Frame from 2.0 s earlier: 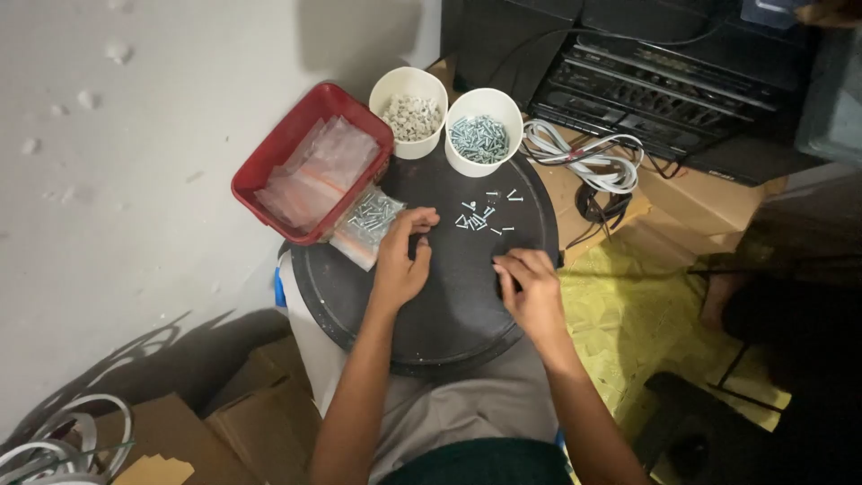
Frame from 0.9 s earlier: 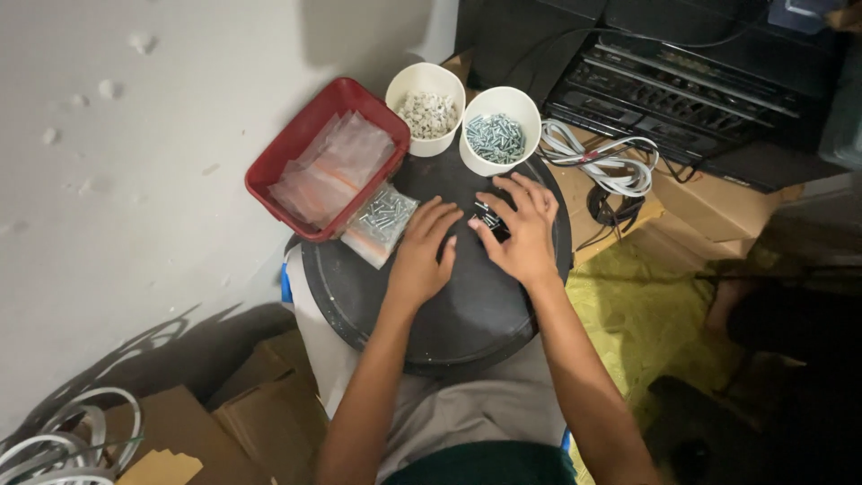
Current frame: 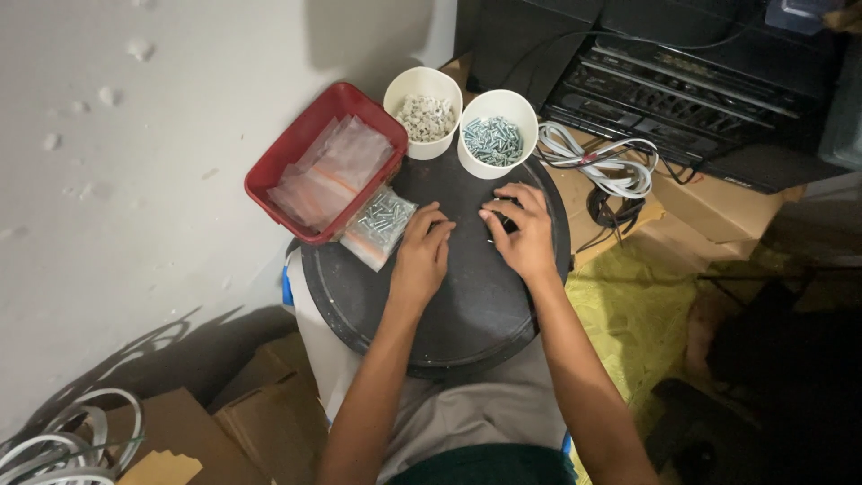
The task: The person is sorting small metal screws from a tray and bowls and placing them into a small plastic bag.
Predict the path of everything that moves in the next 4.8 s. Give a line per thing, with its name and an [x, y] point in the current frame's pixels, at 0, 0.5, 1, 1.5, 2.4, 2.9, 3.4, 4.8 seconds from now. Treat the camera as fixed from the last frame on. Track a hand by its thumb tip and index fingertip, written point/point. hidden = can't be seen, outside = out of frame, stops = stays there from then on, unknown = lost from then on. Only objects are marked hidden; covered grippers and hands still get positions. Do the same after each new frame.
left hand: [442, 236]/[453, 224] [445, 235]/[441, 195] [432, 231]/[423, 197] [419, 231]/[418, 199] [426, 228]/[428, 204] [431, 229]/[433, 208] [418, 229]/[430, 211] [397, 235]/[405, 219]
right hand: [483, 211]/[485, 205] [506, 203]/[502, 192] [553, 204]/[547, 195] [536, 250]/[534, 244] [534, 224]/[531, 220] [521, 235]/[522, 234] [524, 237]/[528, 237] [473, 231]/[466, 227]

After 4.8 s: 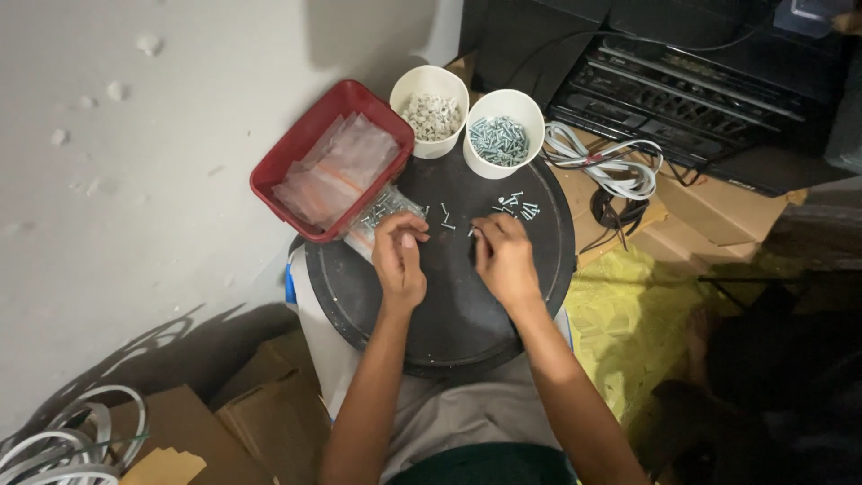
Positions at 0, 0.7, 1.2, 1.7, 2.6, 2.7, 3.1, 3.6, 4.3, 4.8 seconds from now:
loose bunch of small metal screws: [513, 207] [513, 205] [512, 206] [507, 205] [475, 220] [472, 219] [462, 221] stops
left hand: [404, 234]/[411, 218] [409, 230]/[416, 218] [410, 229]/[419, 217] [412, 227]/[422, 219] [417, 225]/[428, 221] [418, 225]/[429, 222] [416, 225]/[429, 223] [418, 225]/[431, 224] stops
right hand: [479, 231]/[471, 226] [513, 224]/[510, 218] [489, 222]/[482, 215] [498, 219]/[498, 206] [481, 219]/[475, 214] [477, 219]/[470, 214] [504, 212]/[498, 203] [482, 219]/[475, 216] [541, 199]/[531, 193] [529, 196]/[525, 189]

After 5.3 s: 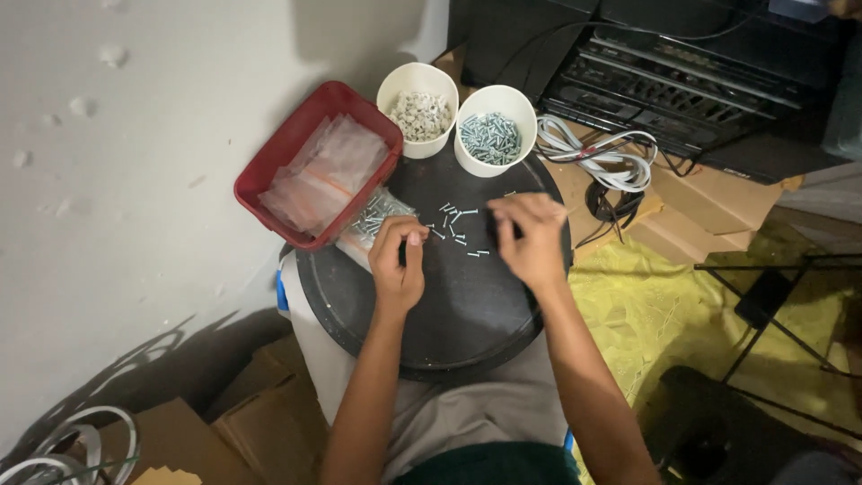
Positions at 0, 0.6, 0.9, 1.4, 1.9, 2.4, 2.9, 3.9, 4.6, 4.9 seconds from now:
loose bunch of small metal screws: [454, 225] [454, 225] [454, 225] [454, 225] [442, 221] [439, 216] [445, 217] [455, 218] stops
left hand: [410, 227]/[427, 233] [415, 227]/[430, 235] [416, 226]/[431, 235] [415, 226]/[429, 233] [399, 234]/[412, 220] [401, 233]/[413, 219] [406, 230]/[422, 223] [426, 251]/[431, 244] [273, 179]/[285, 144] [313, 168]/[299, 126]
right hand: [504, 217]/[488, 210] [533, 206]/[524, 200] [517, 205]/[508, 199] [506, 215]/[501, 199] [424, 252]/[431, 204] [425, 216]/[430, 214] [426, 207]/[433, 213] [462, 231]/[456, 205] [349, 165]/[343, 156] [337, 148]/[337, 143]

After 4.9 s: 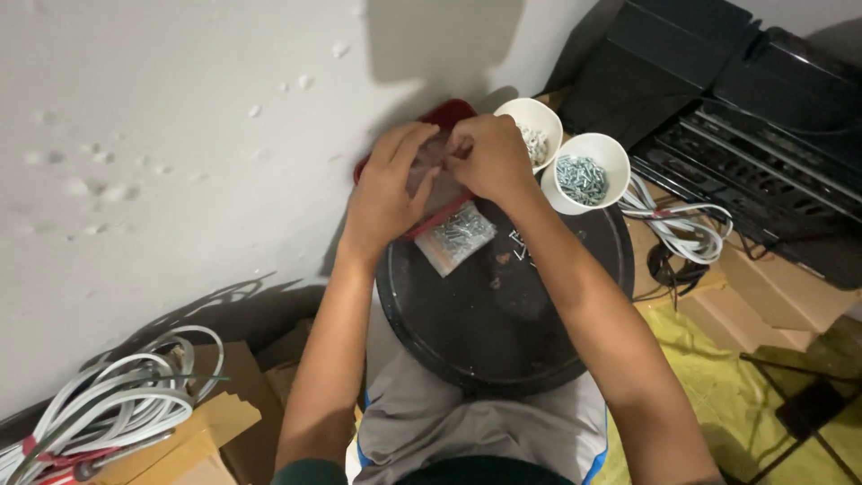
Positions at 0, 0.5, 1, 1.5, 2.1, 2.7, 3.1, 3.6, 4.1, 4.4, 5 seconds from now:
small clear zip bag: [434, 172] [495, 232] [533, 293] [532, 280] [535, 279] [533, 271] [524, 256] [552, 261] [555, 259] [561, 255] [562, 257]
left hand: [431, 167]/[435, 130] [524, 255]/[519, 185] [551, 317]/[555, 256] [537, 298]/[539, 257] [543, 308]/[542, 251] [538, 294]/[539, 249] [545, 305]/[532, 284] [542, 298]/[531, 285] [534, 286]/[534, 285] [538, 286]/[535, 284] [546, 286]/[556, 289]
right hand: [449, 155]/[449, 150] [508, 210]/[508, 198] [543, 274]/[551, 275] [528, 286]/[542, 282] [534, 283]/[567, 299] [532, 282]/[542, 265] [536, 285]/[558, 276] [522, 291]/[533, 295] [530, 286]/[547, 306] [541, 282]/[561, 316] [549, 285]/[562, 322]

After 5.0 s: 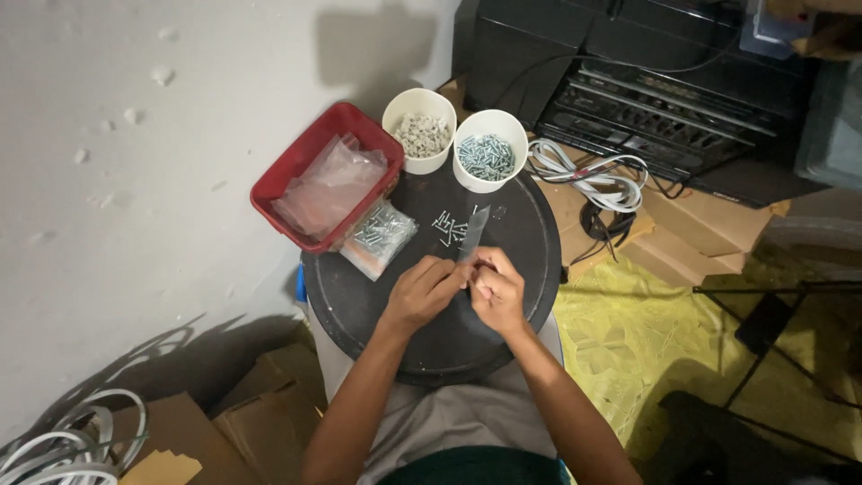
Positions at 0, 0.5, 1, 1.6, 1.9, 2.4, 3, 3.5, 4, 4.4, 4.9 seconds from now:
small clear zip bag: [473, 237] [466, 244] [470, 267] [435, 260] [437, 256] [447, 248] [454, 253] [442, 241] [437, 248] [443, 246] [450, 247]
left hand: [461, 268]/[469, 270] [454, 279]/[459, 265] [477, 295]/[470, 246] [447, 275]/[431, 236] [452, 272]/[436, 235] [463, 265]/[445, 226] [473, 274]/[457, 226] [449, 256]/[440, 219] [448, 264]/[437, 219] [454, 265]/[439, 215] [465, 270]/[446, 220]
right hand: [469, 267]/[490, 300] [474, 263]/[491, 281] [472, 270]/[469, 277] [489, 238]/[479, 225] [486, 235]/[484, 231] [485, 234]/[484, 233] [479, 250]/[475, 250] [483, 259]/[481, 252] [482, 282]/[476, 279] [482, 267]/[477, 259] [470, 263]/[469, 258]

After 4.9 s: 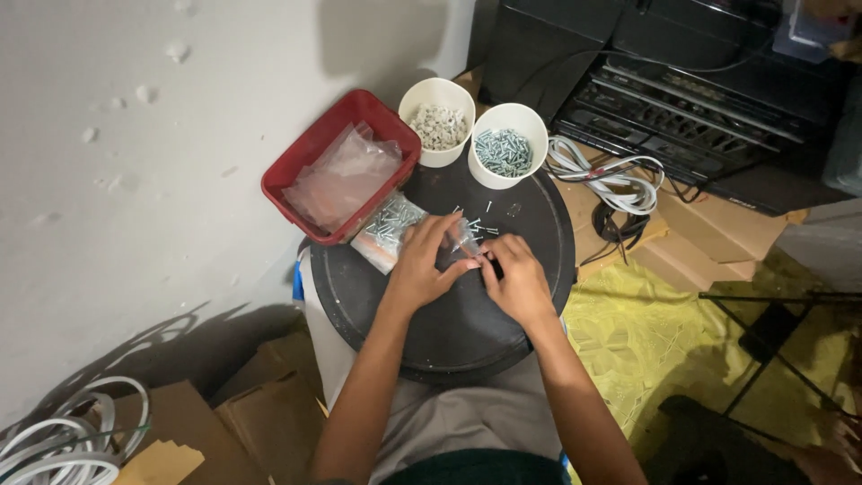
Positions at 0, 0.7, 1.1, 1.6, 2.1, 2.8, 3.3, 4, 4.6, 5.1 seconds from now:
small clear zip bag: [462, 241] [448, 238] [452, 236] [455, 237] [460, 243] [450, 238] [459, 239] [423, 241] [446, 234] [453, 233]
left hand: [477, 265]/[459, 213] [456, 256]/[449, 207] [460, 255]/[450, 205] [467, 256]/[452, 208] [479, 264]/[461, 211] [460, 256]/[452, 210] [477, 261]/[462, 211] [409, 260]/[427, 207] [463, 260]/[445, 201] [462, 252]/[452, 208]
right hand: [481, 259]/[481, 253] [494, 234]/[492, 230] [490, 235]/[490, 235] [492, 238]/[493, 239] [496, 234]/[497, 236] [487, 237]/[485, 235] [489, 227]/[489, 226] [467, 240]/[469, 239] [482, 235]/[483, 236] [492, 235]/[486, 227]

